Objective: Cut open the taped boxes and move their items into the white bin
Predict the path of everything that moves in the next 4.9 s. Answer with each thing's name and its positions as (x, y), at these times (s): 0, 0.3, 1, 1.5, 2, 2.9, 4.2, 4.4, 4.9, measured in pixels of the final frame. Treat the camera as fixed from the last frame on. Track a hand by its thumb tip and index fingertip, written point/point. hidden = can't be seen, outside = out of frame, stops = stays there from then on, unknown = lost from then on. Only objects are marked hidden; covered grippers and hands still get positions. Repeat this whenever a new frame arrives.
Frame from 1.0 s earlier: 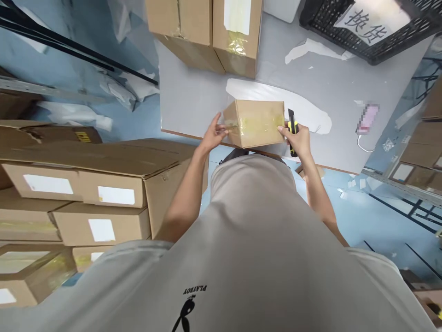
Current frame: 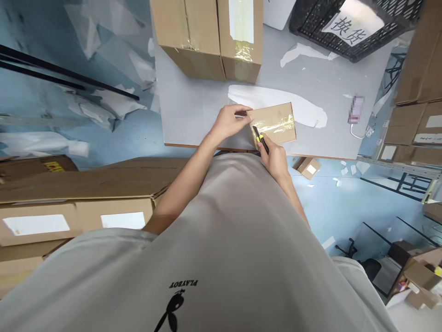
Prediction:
black and yellow utility knife: (260, 139) (258, 138) (254, 133) (257, 145) (256, 139) (254, 143) (291, 151) (291, 152) (296, 151)
left hand: (255, 119)/(253, 111) (256, 119)/(254, 112) (257, 116)/(253, 113) (255, 119)/(253, 113) (258, 119)/(254, 114) (260, 122)/(256, 119) (262, 143)/(261, 110) (263, 141)/(261, 110) (288, 143)/(296, 132)
right hand: (258, 143)/(256, 133) (256, 141)/(254, 131) (255, 138)/(255, 133) (258, 151)/(258, 149) (256, 143)/(254, 138) (259, 151)/(254, 152) (290, 152)/(288, 147) (290, 151)/(288, 147) (294, 150)/(292, 146)

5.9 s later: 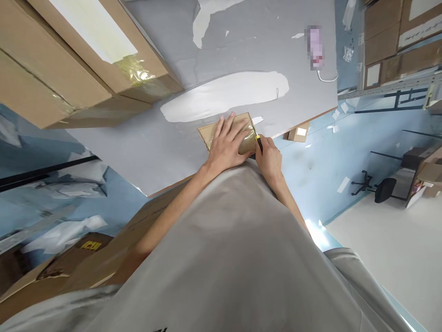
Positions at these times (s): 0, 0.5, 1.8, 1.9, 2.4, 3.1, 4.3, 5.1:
small taped cardboard box: (228, 136) (229, 137) (230, 138) (225, 139) (204, 149) (228, 137) (228, 138) (231, 136)
black and yellow utility knife: (258, 140) (257, 139) (273, 141) (275, 134) (245, 124) (259, 113) (214, 145) (267, 124)
left hand: (253, 150)/(254, 131) (256, 152)/(256, 134) (255, 152)/(252, 130) (248, 149)/(244, 127) (192, 165)/(178, 145) (203, 147)/(191, 132) (215, 156)/(205, 136) (216, 153)/(206, 137)
right hand: (258, 143)/(255, 138) (258, 147)/(257, 141) (270, 142)/(270, 139) (272, 132)/(268, 134) (239, 121)/(239, 127) (255, 116)/(251, 111) (218, 148)/(215, 145) (269, 128)/(264, 130)

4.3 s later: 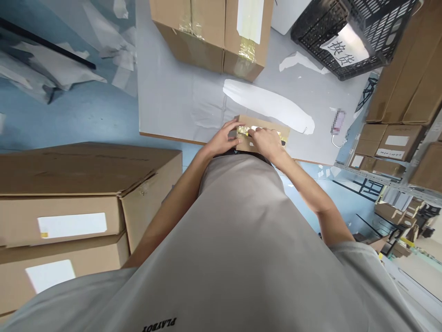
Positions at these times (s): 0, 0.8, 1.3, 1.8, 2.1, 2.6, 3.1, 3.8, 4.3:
small taped cardboard box: (262, 136) (264, 137) (265, 139) (247, 130) (235, 124) (228, 121) (273, 129) (276, 131) (276, 133)
black and yellow utility knife: (251, 134) (293, 146) (296, 150) (268, 141) (277, 143) (269, 140) (302, 131) (271, 141) (264, 142)
right hand: (255, 137)/(250, 135) (294, 149)/(287, 149) (293, 151)/(288, 150) (269, 141)/(262, 138) (277, 143)/(271, 141) (260, 135)/(261, 137) (294, 131)/(292, 133) (272, 143)/(269, 136) (264, 145)/(263, 137)

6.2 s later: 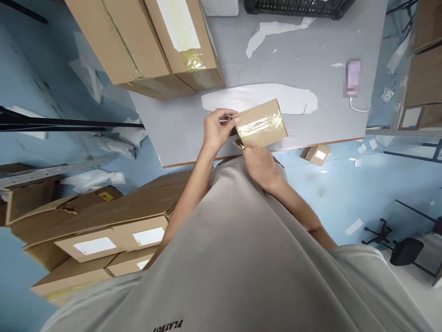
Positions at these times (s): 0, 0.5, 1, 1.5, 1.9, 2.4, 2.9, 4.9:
small taped cardboard box: (260, 125) (261, 128) (260, 129) (260, 131) (262, 132) (267, 133) (261, 132) (238, 121)
black and yellow utility knife: (242, 145) (290, 132) (283, 137) (283, 141) (284, 146) (308, 130) hidden (302, 131)
left hand: (240, 119)/(237, 115) (274, 125)/(274, 118) (278, 130)/(279, 124) (279, 131)/(279, 126) (278, 132)/(280, 127) (257, 124)/(253, 108) (229, 133)/(228, 132) (228, 152)/(226, 139)
right hand: (250, 152)/(246, 154) (288, 132)/(285, 136) (283, 139)/(280, 137) (285, 145)/(282, 146) (285, 150)/(282, 152) (305, 134)/(310, 128) unknown

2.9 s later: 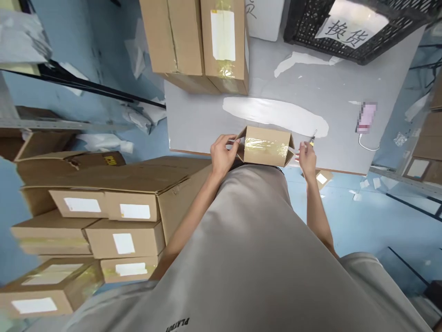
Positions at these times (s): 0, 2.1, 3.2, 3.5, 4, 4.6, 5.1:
small taped cardboard box: (266, 147) (252, 130) (247, 131) stops
pink illustrated card packet: hidden (239, 130) (243, 132) (243, 132) (249, 128) (253, 106) (256, 127)
left hand: (238, 139)/(237, 138) (231, 155)/(234, 143) (228, 147)/(225, 137) (233, 147)/(231, 136) (233, 128)/(234, 115) (234, 119)/(239, 118) (245, 137)/(244, 123)

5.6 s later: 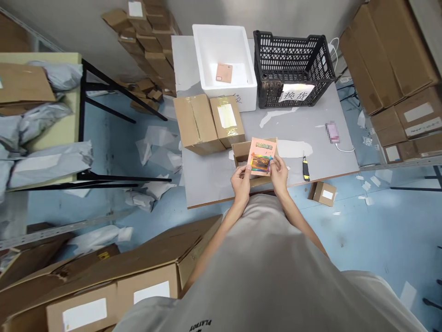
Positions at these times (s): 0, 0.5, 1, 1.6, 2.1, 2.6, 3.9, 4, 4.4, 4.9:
pink illustrated card packet: (262, 157) (271, 151) (280, 151) (279, 147) (271, 148) (278, 148) (281, 157) (280, 159) (278, 157) (278, 161)
left hand: (250, 165)/(251, 167) (275, 169)/(274, 168) (272, 161)/(270, 163) (277, 159)/(269, 154) (270, 157)/(266, 158) (275, 159)/(267, 155) (272, 158)/(266, 158) (271, 159)/(266, 161) (274, 166)/(262, 161) (276, 163)/(271, 162)
right hand: (271, 160)/(269, 157) (273, 155)/(271, 159) (286, 150)/(283, 149) (291, 146)/(281, 148) (288, 148)/(281, 144) (290, 150)/(282, 150) (289, 154)/(280, 154) (290, 154)/(280, 155) (291, 159)/(285, 144) (293, 161)/(285, 162)

